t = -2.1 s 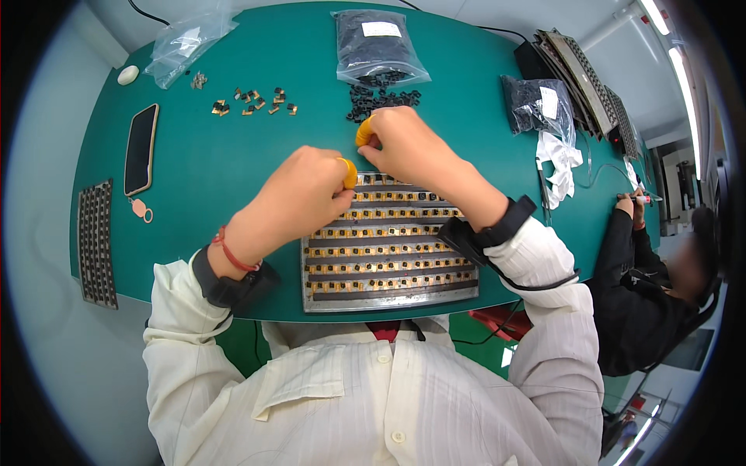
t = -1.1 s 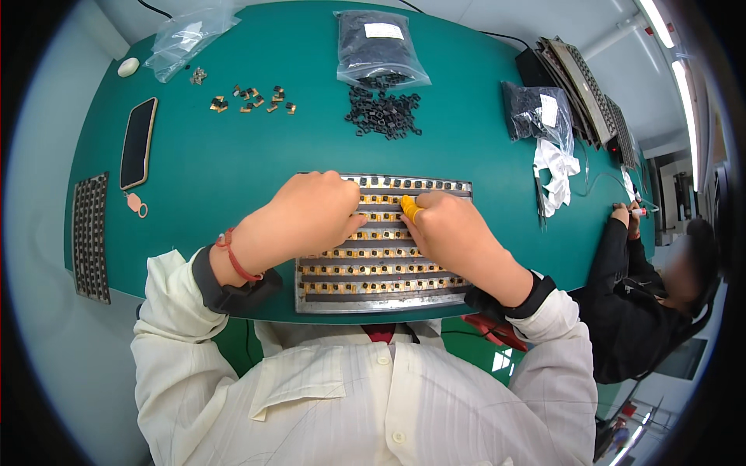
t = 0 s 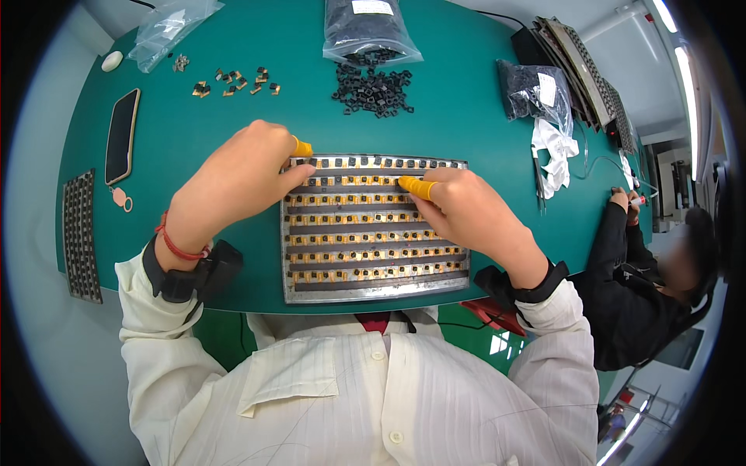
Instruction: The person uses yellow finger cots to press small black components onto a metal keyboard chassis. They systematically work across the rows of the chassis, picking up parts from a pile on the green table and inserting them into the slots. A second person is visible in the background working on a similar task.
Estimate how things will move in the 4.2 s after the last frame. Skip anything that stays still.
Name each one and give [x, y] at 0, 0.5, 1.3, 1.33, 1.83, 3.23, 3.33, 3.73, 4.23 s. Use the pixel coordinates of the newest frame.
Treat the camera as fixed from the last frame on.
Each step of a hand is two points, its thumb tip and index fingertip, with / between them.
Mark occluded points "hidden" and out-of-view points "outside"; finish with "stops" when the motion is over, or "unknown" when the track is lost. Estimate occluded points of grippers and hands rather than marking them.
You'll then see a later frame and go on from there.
small black square cap: hidden hidden [410, 109] [410, 109] [391, 122] hidden hidden hidden hidden
left hand: [308, 170]/[281, 163] [281, 168]/[271, 154] [344, 109]/[328, 101] [343, 109]/[329, 101] [319, 129]/[315, 121] [345, 121]/[329, 109] [354, 118]/[337, 108] [345, 129]/[331, 127] [344, 134]/[343, 121]
right hand: [417, 197]/[428, 198] [415, 193]/[427, 197] [420, 141]/[421, 135] [418, 134]/[420, 127] [396, 124]/[397, 114] [380, 198]/[406, 205] [385, 194]/[406, 195] [391, 120]/[397, 110] [399, 133]/[400, 123]

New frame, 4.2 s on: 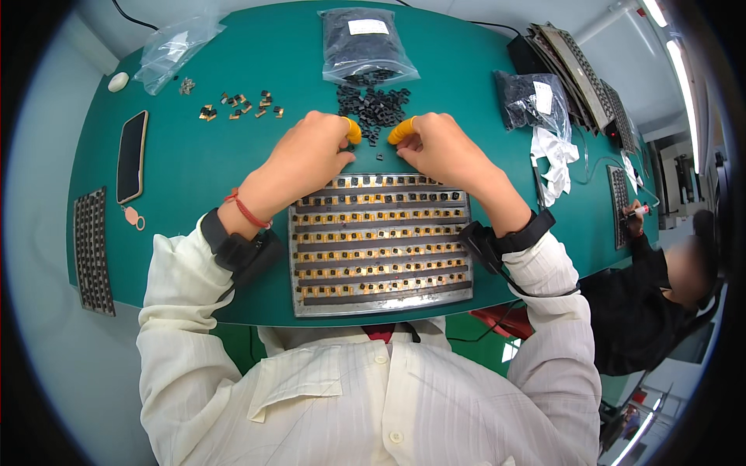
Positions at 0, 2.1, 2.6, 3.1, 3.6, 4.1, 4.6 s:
small black square cap: hidden hidden [371, 148] [374, 151] [376, 148] [468, 212] [455, 212]
small black square cap: hidden hidden [326, 130] [330, 129] [308, 189] [298, 219] hidden
left hand: [346, 154]/[345, 141] [334, 119]/[325, 108] [310, 127]/[309, 121] [324, 131]/[323, 122] [304, 192]/[300, 182] [293, 224]/[282, 219] [299, 241]/[265, 244]
right hand: [399, 150]/[400, 140] [384, 183]/[397, 181] [374, 152]/[379, 142] [385, 152]/[385, 142] [381, 150]/[384, 142] [474, 218]/[474, 208] [458, 217]/[465, 218]

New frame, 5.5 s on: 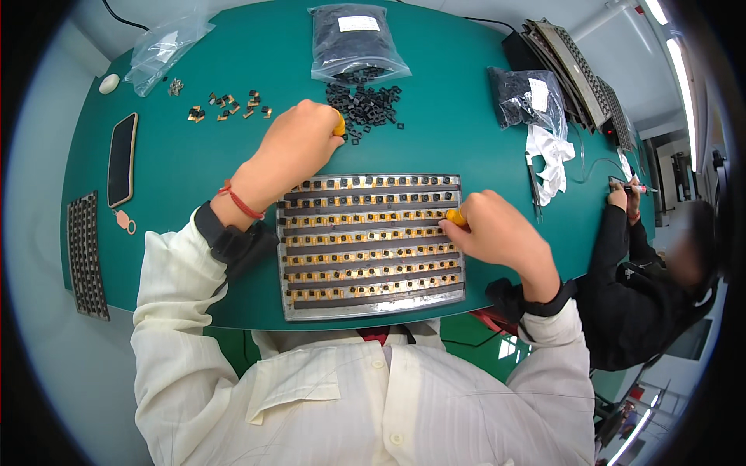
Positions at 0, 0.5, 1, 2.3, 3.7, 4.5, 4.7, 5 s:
small black square cap: hidden [358, 133] [364, 149] [444, 214] hidden hidden hidden hidden
small black square cap: hidden [343, 143] [343, 143] [343, 143] [322, 147] [299, 203] [313, 216] [317, 223]
left hand: [337, 140]/[330, 131] [306, 150]/[303, 133] [326, 148]/[320, 139] [300, 244]/[264, 251] [318, 151]/[314, 141] [295, 206]/[291, 197] [307, 219]/[303, 211] [316, 232]/[297, 226]
right hand: [449, 225]/[470, 228] [366, 133]/[364, 125] [374, 152]/[375, 142] [451, 219]/[452, 207] [362, 159]/[366, 151] [364, 154]/[368, 145] [363, 156]/[369, 145] [371, 149]/[377, 139]

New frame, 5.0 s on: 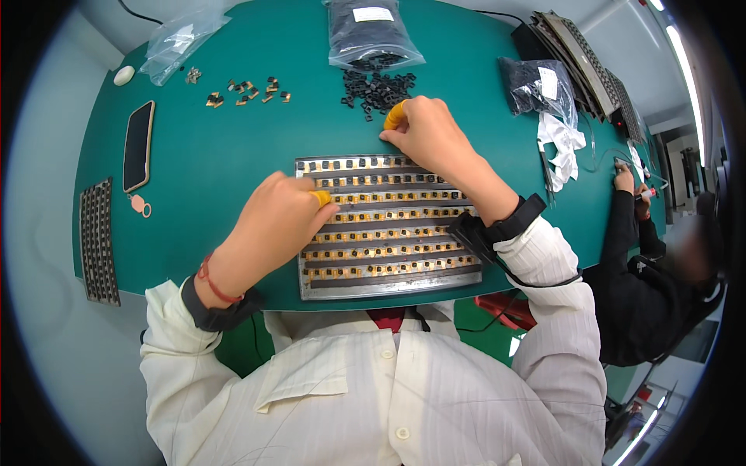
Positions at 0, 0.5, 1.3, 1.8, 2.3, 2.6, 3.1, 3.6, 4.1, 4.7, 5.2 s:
small black square cap: [385, 132] [446, 190] [438, 203] hidden hidden hidden hidden hidden hidden hidden hidden
small black square cap: hidden [416, 111] [416, 111] [411, 116] [413, 127] [413, 125] [438, 192] [429, 207] hidden hidden hidden
small black square cap: hidden hidden hidden [333, 140] [334, 143] [333, 173] [344, 204] hidden hidden hidden hidden
left hand: [334, 212]/[315, 207] [334, 226]/[298, 231] [372, 117]/[357, 110] [327, 142]/[323, 135] [326, 143]/[321, 135] [328, 174]/[324, 165] [342, 213]/[324, 205] [343, 208]/[318, 200] [348, 116]/[342, 105] [328, 132]/[322, 120] [341, 138]/[339, 122]
right hand: [387, 134]/[393, 124] [450, 194]/[455, 184] [440, 212]/[459, 210] [413, 121]/[418, 111] [429, 123]/[432, 113] [418, 128]/[421, 121] [445, 197]/[449, 186] [431, 213]/[453, 220] [434, 154]/[437, 148] [389, 132]/[393, 124] [401, 131]/[404, 122]

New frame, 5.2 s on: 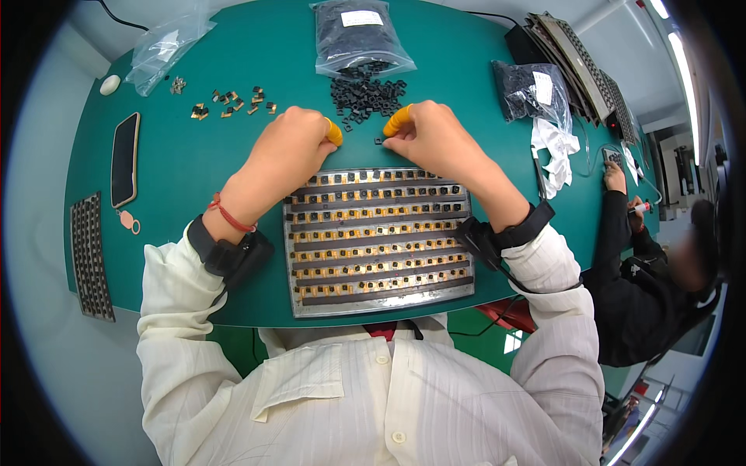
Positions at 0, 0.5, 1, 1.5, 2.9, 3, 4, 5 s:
small black square cap: [338, 146] [342, 201] hidden hidden hidden hidden hidden hidden
small black square cap: [379, 141] [378, 138] [409, 211] [411, 215] hidden hidden hidden hidden
left hand: [329, 149]/[327, 132] [335, 204]/[331, 192] [354, 240]/[318, 242] [344, 232]/[305, 229] [312, 143]/[308, 135] [312, 142]/[308, 136] [361, 241]/[322, 243] [338, 124]/[330, 113]
right hand: [391, 140]/[394, 131] [385, 140]/[387, 133] [416, 216]/[418, 204] [418, 223]/[431, 218] [418, 215]/[427, 209] [418, 214]/[427, 209] [427, 212]/[433, 212] [421, 186]/[429, 180]

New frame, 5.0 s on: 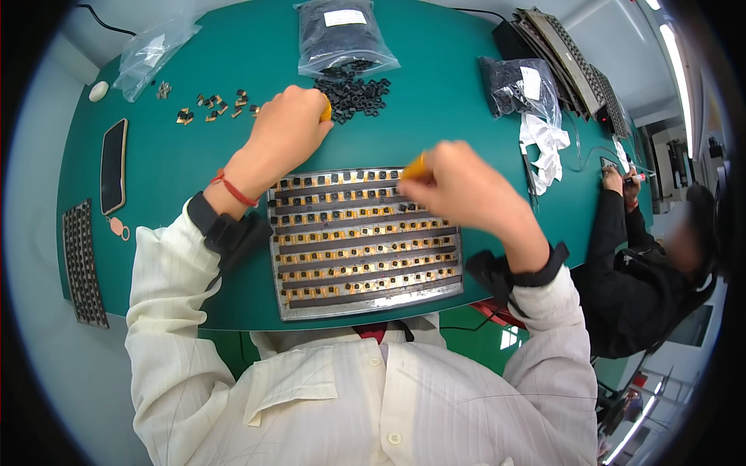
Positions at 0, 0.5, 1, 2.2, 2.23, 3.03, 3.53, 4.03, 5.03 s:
small black square cap: hidden [378, 127] [374, 126] [380, 219] [381, 218] hidden hidden hidden hidden
small black square cap: hidden hidden hidden hidden hidden hidden [329, 141] [344, 172] hidden
small black square cap: hidden hidden hidden hidden hidden [369, 114] [359, 139] [356, 137] hidden
left hand: [325, 124]/[316, 113] [304, 150]/[299, 141] [303, 168]/[297, 159] [361, 236]/[335, 231] [361, 233]/[336, 227] [330, 143]/[312, 139] [327, 146]/[317, 134] [339, 174]/[331, 166] [365, 238]/[345, 234]
right hand: [408, 185]/[417, 179] [384, 126]/[386, 116] [379, 130]/[384, 119] [390, 230]/[417, 232] [390, 230]/[420, 234] [372, 116]/[378, 106] [379, 133]/[379, 124] [362, 137]/[366, 134] [388, 231]/[401, 232]

